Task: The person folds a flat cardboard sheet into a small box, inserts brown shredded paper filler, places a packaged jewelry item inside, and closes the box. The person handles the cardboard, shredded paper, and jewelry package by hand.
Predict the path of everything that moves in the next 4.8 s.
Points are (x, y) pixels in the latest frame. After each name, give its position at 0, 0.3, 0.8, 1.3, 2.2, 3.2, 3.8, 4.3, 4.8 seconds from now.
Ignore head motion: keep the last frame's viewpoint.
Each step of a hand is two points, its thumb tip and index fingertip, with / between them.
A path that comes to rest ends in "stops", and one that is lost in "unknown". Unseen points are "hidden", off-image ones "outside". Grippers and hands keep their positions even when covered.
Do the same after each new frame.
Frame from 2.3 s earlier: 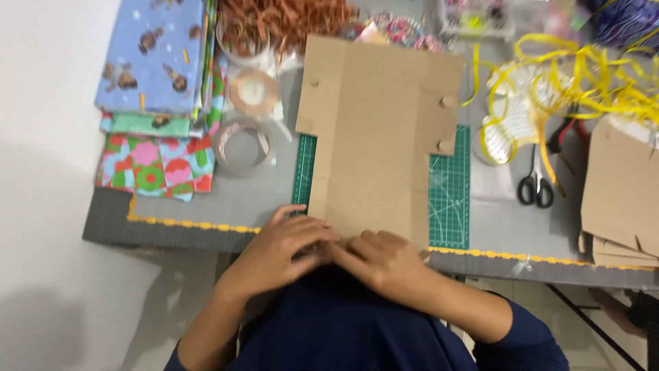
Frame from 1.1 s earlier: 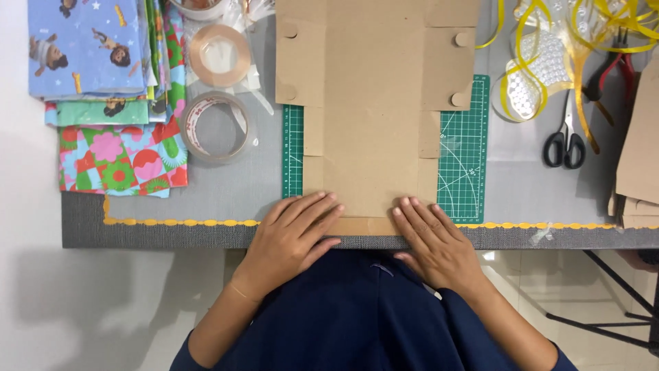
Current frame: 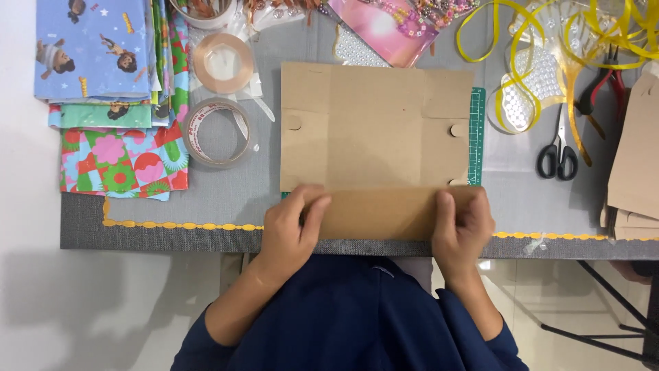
brown cardboard box blank: (377, 165) (376, 160) (377, 158) (376, 162) (372, 169) (375, 181) (379, 186) (423, 172) (368, 174)
left hand: (328, 198)/(330, 197) (330, 177)/(314, 181) (333, 174)/(323, 165) (347, 190)/(335, 179) (347, 183)/(367, 140) (352, 191)/(343, 149) (373, 255)/(370, 181) (346, 196)/(354, 218) (302, 172)/(338, 170)
right hand: (452, 192)/(448, 202) (431, 179)/(438, 200) (369, 194)/(366, 167) (389, 176)/(389, 173) (399, 172)/(383, 84) (419, 161)/(411, 130) (415, 174)/(422, 148) (492, 151)/(508, 145) (405, 222)/(395, 160)

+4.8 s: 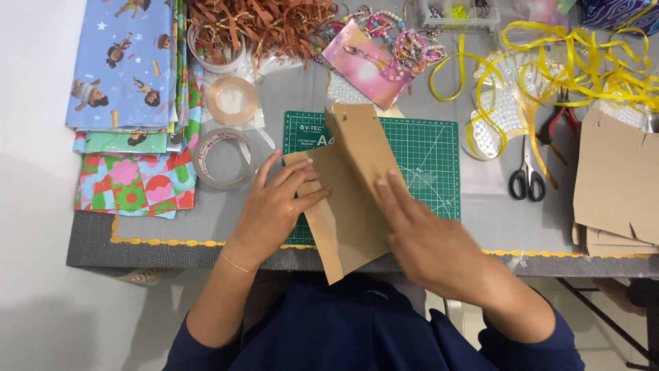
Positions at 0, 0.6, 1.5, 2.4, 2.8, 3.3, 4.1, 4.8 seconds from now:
pink jewelry package: (369, 64) (369, 64) (359, 58) (401, 47) (401, 53) (403, 53) (391, 56) (392, 43)
left hand: (296, 192)/(328, 190) (371, 197)/(343, 156) (378, 166)/(361, 148) (369, 106)/(372, 111) (365, 104)/(370, 106) (365, 104)/(370, 112) (356, 94)/(365, 104) (351, 91)/(349, 93)
right hand: (389, 237)/(378, 181) (353, 246)/(361, 201) (367, 71)/(378, 37) (418, 24)/(418, 21) (415, 25)/(424, 19) (431, 11)/outside (428, 24)/(442, 11) (413, 37)/(413, 40)

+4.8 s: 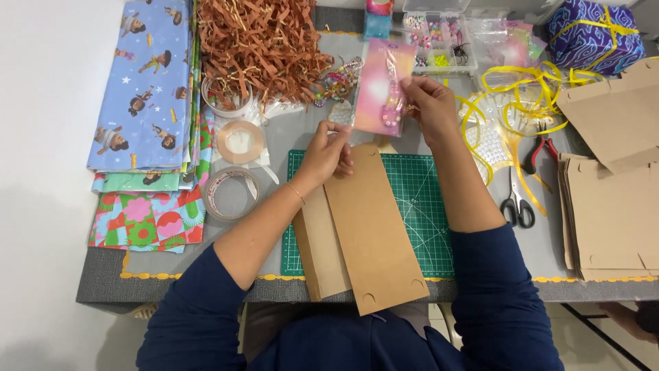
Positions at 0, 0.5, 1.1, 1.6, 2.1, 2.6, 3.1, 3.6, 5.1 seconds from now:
brown cardboard box blank: (362, 230) (362, 230) (352, 224) (356, 197) (321, 197) (339, 201) (328, 196) stops
left hand: (348, 129)/(347, 131) (349, 132)/(355, 149) (327, 268)/(283, 227) (251, 237)/(271, 208) (307, 241)/(326, 231) (370, 314)/(375, 246) (357, 252)/(366, 250) (393, 267)/(393, 274) (392, 263)/(396, 269)
right hand: (402, 82)/(401, 84) (378, 187)/(377, 149) (342, 265)/(339, 221) (450, 247)/(443, 213) (418, 250)/(372, 245) (449, 262)/(440, 257) (429, 258)/(422, 258) (407, 259)/(413, 258) (395, 275)/(396, 266)

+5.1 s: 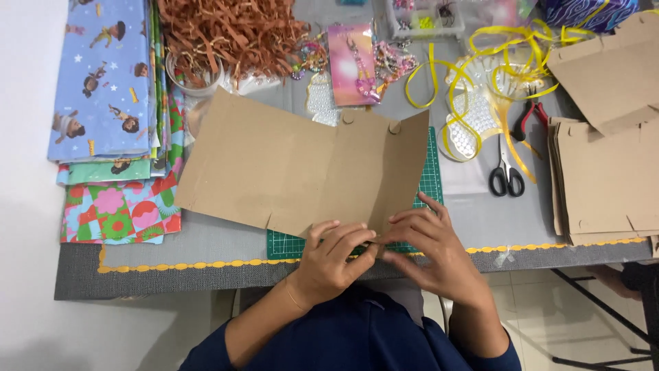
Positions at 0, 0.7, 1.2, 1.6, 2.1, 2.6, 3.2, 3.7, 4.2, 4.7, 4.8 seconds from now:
brown cardboard box blank: (311, 175) (322, 186) (346, 184) (309, 160) (309, 154) (313, 157) (306, 156) (296, 159) (295, 159) (300, 158) (300, 157)
tangled yellow ribbon: (494, 67) (494, 67) (494, 67) (494, 67) (494, 67) (516, 61) (497, 69) stops
left hand: (375, 241)/(379, 246) (361, 273)/(359, 281) (290, 246)/(295, 253) (227, 237)/(270, 217) (353, 250)/(361, 240) (364, 248)/(371, 241) (347, 245)/(346, 251) (354, 250)/(348, 255) (324, 226)/(321, 226) (318, 247)/(326, 231) (318, 249)/(328, 229)
right hand: (379, 253)/(379, 244) (421, 230)/(409, 220) (474, 282)/(446, 233) (385, 82)/(396, 59) (438, 40)/(440, 21) (513, 16)/(526, 7) (462, 71)/(457, 49) (381, 230)/(366, 224) (373, 227)/(354, 227) (342, 248)/(344, 247) (337, 248)/(341, 247)

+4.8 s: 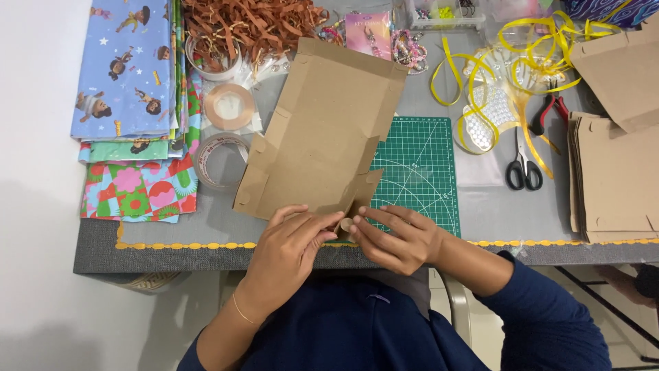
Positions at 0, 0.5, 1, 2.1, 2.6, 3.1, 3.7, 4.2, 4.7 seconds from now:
brown cardboard box blank: (317, 140) (316, 138) (316, 139) (355, 155) (375, 166) (375, 167) (369, 166) stops
left hand: (331, 233)/(342, 213) (330, 235)/(337, 218) (331, 239)/(337, 227) (285, 214)/(285, 213) (337, 221)/(348, 219) (345, 226)/(349, 234) (357, 221)/(361, 231) (355, 224)/(356, 238) (361, 219)/(357, 231)
right hand: (351, 231)/(354, 231) (346, 234)/(348, 232) (348, 237)/(349, 233) (396, 206)/(389, 206) (396, 218)/(392, 203) (395, 214)/(393, 210) (385, 213)/(386, 209) (373, 216)/(373, 213) (371, 218)/(371, 216)

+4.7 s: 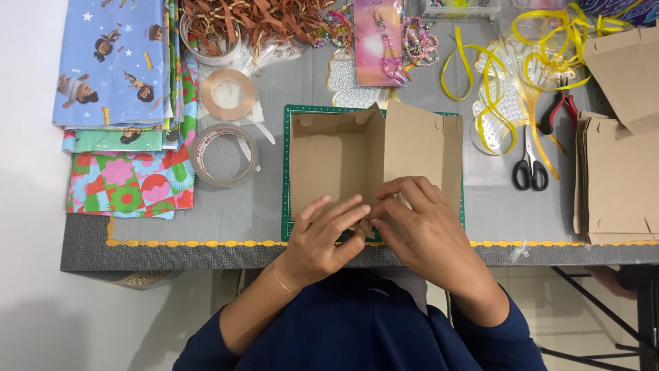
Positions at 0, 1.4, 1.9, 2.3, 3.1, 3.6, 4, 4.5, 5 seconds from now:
brown cardboard box blank: (373, 165) (379, 167) (376, 177) (375, 150) (367, 165) (367, 169) (375, 168) (380, 163) (384, 163)
left hand: (369, 221)/(363, 233) (360, 224)/(381, 216) (312, 217)/(317, 187) (320, 243)/(332, 217) (334, 201)/(331, 206) (345, 217)/(355, 225) (386, 209)/(376, 206) (388, 206)/(383, 202) (390, 207)/(384, 199)
right hand: (378, 219)/(377, 218) (380, 218)/(378, 221) (412, 220)/(392, 225) (459, 147)/(428, 147) (395, 231)/(381, 227) (385, 236)/(373, 235) (385, 235)/(384, 236) (397, 225)/(388, 226) (395, 222)/(386, 223)

